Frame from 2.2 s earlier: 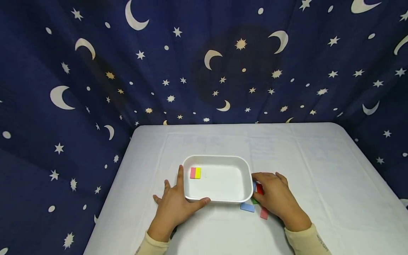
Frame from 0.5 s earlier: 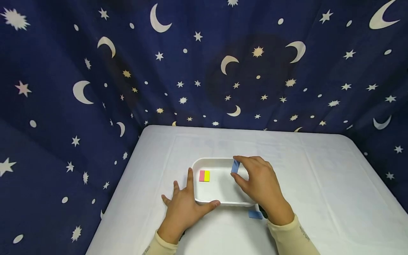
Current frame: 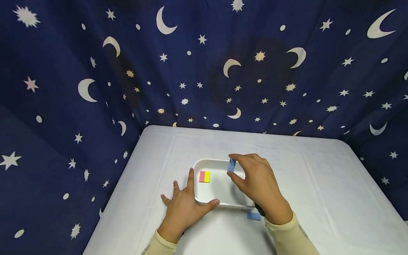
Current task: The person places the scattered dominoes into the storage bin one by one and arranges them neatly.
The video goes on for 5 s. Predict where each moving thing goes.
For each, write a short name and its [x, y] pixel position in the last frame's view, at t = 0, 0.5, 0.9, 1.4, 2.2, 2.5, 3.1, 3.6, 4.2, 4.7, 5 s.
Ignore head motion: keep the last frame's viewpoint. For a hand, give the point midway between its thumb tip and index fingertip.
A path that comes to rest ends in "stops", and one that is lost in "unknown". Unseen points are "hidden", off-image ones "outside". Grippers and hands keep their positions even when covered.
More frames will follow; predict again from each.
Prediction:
light blue domino: [231, 165] [214, 162] [207, 169] [211, 173] [212, 177] stops
right hand: [236, 166] [218, 164] [211, 170] [215, 174] [216, 177] [216, 176] [214, 174] [221, 176] [238, 187] [256, 202] [261, 204]

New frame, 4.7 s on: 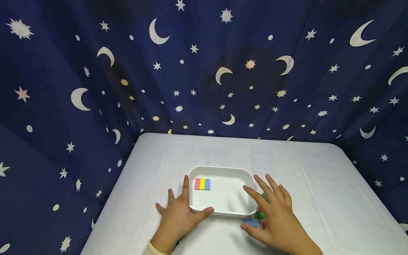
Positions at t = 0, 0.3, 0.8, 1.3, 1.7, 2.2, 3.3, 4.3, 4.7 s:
light blue domino: [250, 223] [250, 223] [250, 223] [250, 223] [250, 223] [250, 223] [254, 219] [259, 216] [260, 216]
green domino: [259, 216] [259, 216] [259, 216] [259, 216] [259, 216] [259, 216] [266, 217] [271, 220] [271, 220]
right hand: [249, 207] [255, 209] [259, 207] [265, 203] [262, 209] [260, 213] [265, 211] stops

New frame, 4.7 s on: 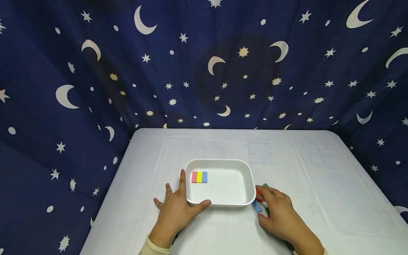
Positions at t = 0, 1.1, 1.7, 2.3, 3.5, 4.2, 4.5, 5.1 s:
light blue domino: [258, 206] [259, 205] [258, 205] [258, 205] [257, 203] [259, 182] [245, 172] [216, 154]
right hand: [263, 201] [263, 202] [262, 202] [262, 203] [262, 200] [264, 176] [251, 167] [222, 153]

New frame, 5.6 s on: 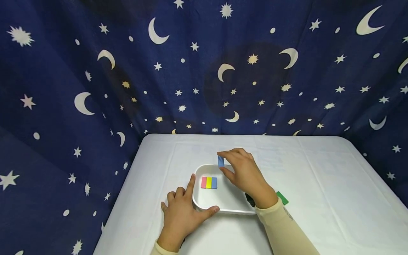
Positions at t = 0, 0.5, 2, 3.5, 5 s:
light blue domino: [221, 161] [216, 176] [218, 183] stops
right hand: [226, 163] [221, 177] [222, 184] [235, 193] [278, 188]

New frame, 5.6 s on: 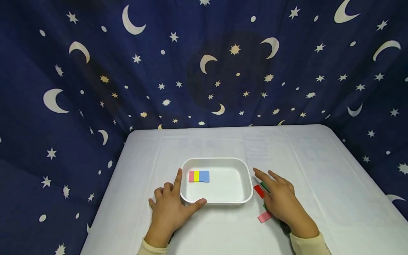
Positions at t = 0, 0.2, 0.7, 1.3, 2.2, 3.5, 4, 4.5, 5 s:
red domino: [259, 191] [259, 191] [259, 191] [257, 191] [257, 188] [258, 178] [257, 177] [254, 178] [250, 178]
right hand: [268, 181] [268, 184] [267, 186] [264, 188] [262, 184] [266, 176] [265, 176] [261, 178] [257, 180]

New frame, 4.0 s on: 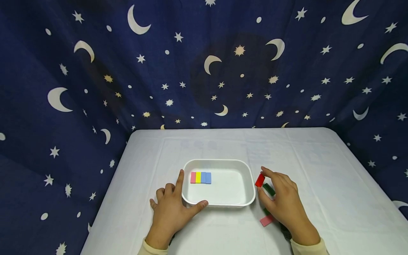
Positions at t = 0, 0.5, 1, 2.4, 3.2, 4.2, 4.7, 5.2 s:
red domino: [260, 180] [257, 180] [253, 181] [218, 163] [213, 157] [203, 154] [205, 165] [210, 174]
right hand: [268, 179] [264, 181] [260, 183] [226, 164] [220, 157] [209, 155] [210, 165] [216, 173]

